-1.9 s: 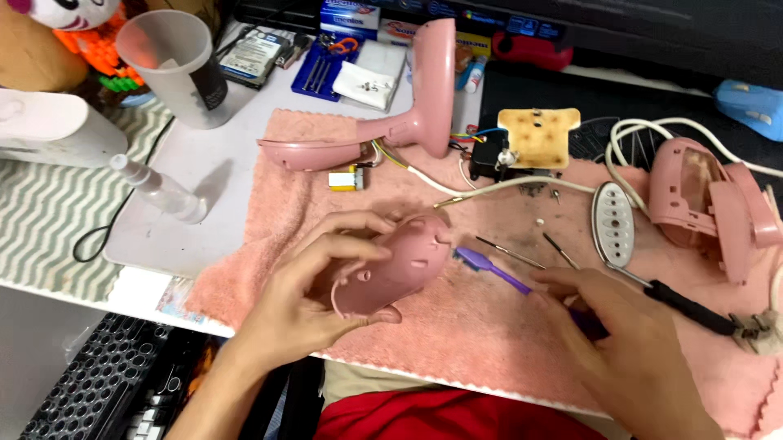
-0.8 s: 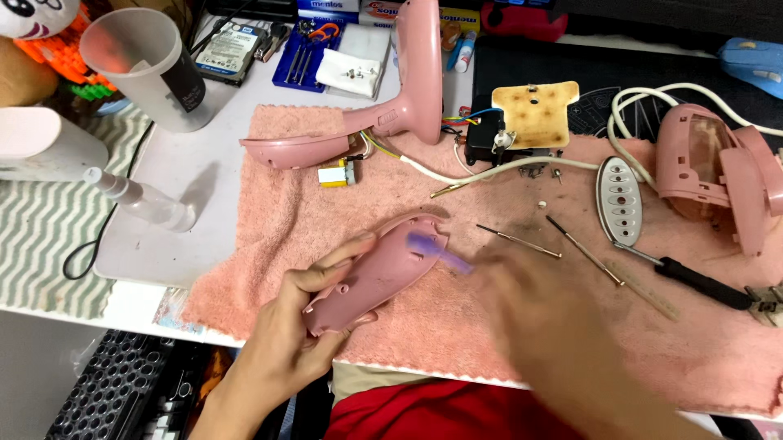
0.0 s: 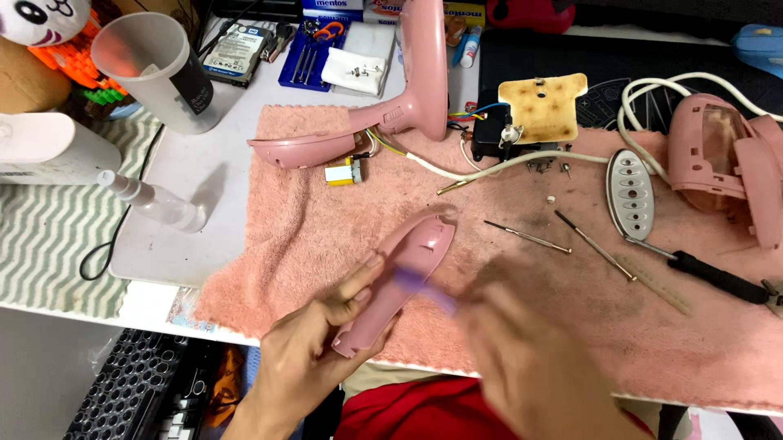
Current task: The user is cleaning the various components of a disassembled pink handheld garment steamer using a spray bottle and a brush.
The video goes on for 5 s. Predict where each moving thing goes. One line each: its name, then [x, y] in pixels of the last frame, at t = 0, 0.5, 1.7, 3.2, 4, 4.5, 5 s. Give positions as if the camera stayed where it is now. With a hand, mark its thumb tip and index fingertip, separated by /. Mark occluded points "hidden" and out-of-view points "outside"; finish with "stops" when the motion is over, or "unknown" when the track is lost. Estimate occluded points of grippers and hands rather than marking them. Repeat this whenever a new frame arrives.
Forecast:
pink plastic handle shell: [395, 285] [389, 270] [392, 272] [397, 244] [373, 234] [361, 237] [351, 239]
purple toothbrush: [454, 307] [433, 311] [463, 265] [457, 270] [417, 346] [397, 325] [396, 328]
left hand: [386, 328]/[361, 311] [390, 321]/[343, 297] [394, 320]/[356, 247] [381, 164]/[424, 162] [329, 172]/[378, 162] [300, 179]/[369, 170] [294, 169]/[352, 168]
right hand: [473, 335]/[464, 309] [455, 315]/[447, 311] [473, 300]/[460, 286] [473, 286]/[460, 275] [430, 377]/[434, 378] [409, 364]/[412, 361] [429, 364]/[409, 352]

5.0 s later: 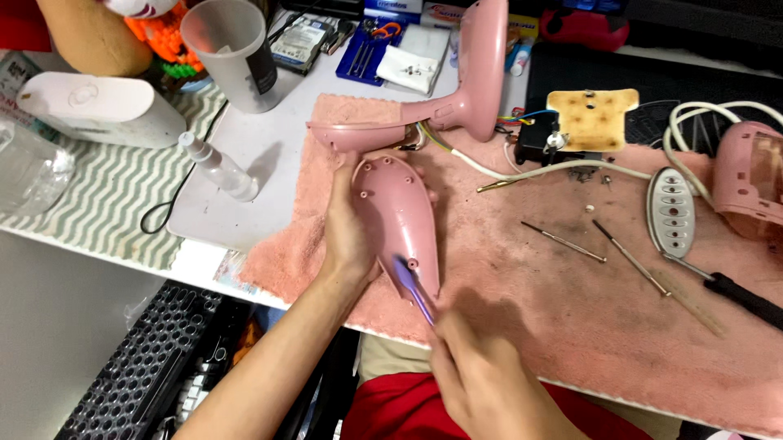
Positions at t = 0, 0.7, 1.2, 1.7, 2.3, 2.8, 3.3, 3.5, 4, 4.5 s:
pink plastic handle shell: [399, 225] [406, 228] [408, 231] [414, 238] [403, 222] [400, 226] [432, 211] [495, 242] [437, 266] [426, 260]
purple toothbrush: [428, 317] [455, 327] [437, 261] [446, 239] [408, 292] [417, 296] [589, 323] [589, 310] [496, 293] [463, 298]
left hand: [355, 152]/[407, 158] [365, 156]/[403, 154] [373, 153]/[411, 152] [378, 160]/[416, 160] [353, 146]/[412, 163] [350, 146]/[406, 160] [427, 180]/[453, 113] [523, 277]/[525, 178] [420, 309]/[385, 204] [413, 307]/[358, 217]
right hand: [457, 355]/[438, 341] [462, 354]/[470, 365] [453, 291]/[465, 299] [455, 261]/[461, 270] [417, 325]/[419, 310] [427, 324]/[429, 313] [601, 347]/[602, 359] [609, 338]/[587, 303] [512, 328]/[503, 314] [478, 328]/[452, 303]

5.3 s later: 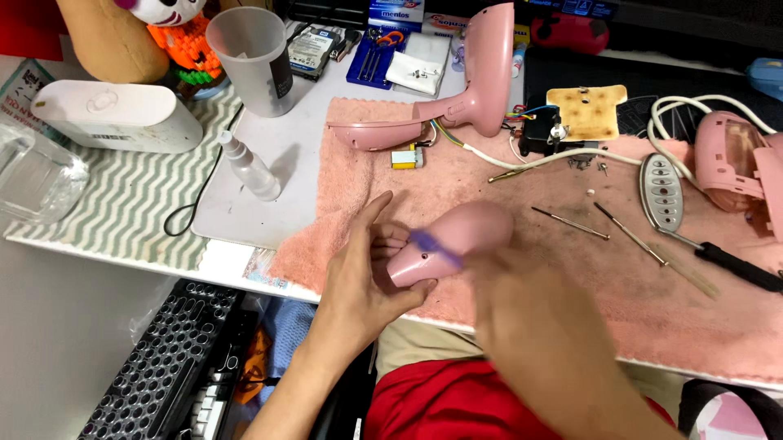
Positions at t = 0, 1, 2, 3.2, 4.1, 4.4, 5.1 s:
pink plastic handle shell: [451, 243] [461, 240] [463, 239] [462, 237] [456, 236] [458, 235] [465, 210]
purple toothbrush: [465, 268] [521, 251] [505, 262] [484, 216] [472, 213] [472, 215] [536, 232]
left hand: [432, 287]/[391, 196] [439, 284]/[413, 218] [442, 280]/[430, 246] [445, 279]/[434, 239] [442, 280]/[435, 242] [442, 279]/[436, 243] [437, 258]/[440, 201]
right hand: [483, 284]/[461, 266] [519, 288]/[505, 267] [517, 289]/[511, 285] [484, 250]/[513, 252] [466, 245]/[520, 252] [465, 248]/[512, 253] [545, 250]/[536, 240]

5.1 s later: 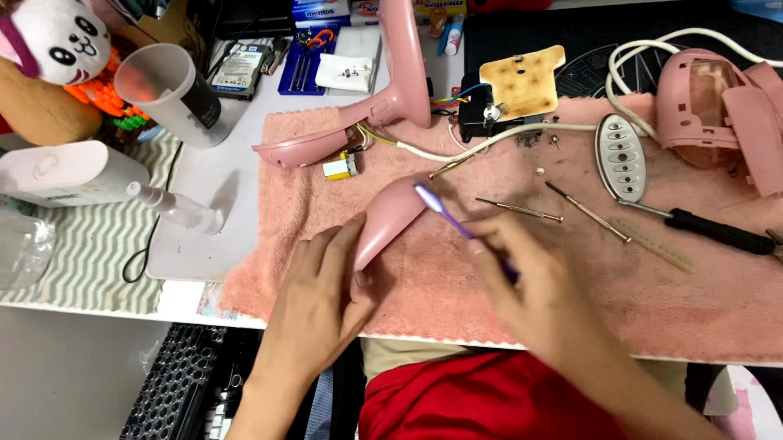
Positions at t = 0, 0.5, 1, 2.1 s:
pink plastic handle shell: [387, 221] [390, 214] [398, 215] [413, 251]
purple toothbrush: [465, 232] [424, 257] [447, 248] [405, 316]
left hand: [364, 275]/[358, 217] [364, 266]/[356, 229] [369, 274]/[361, 226] [386, 310]/[332, 245]
right hand: [475, 251]/[468, 239] [445, 265]/[443, 267] [470, 250]/[468, 258] [442, 329]/[407, 282]

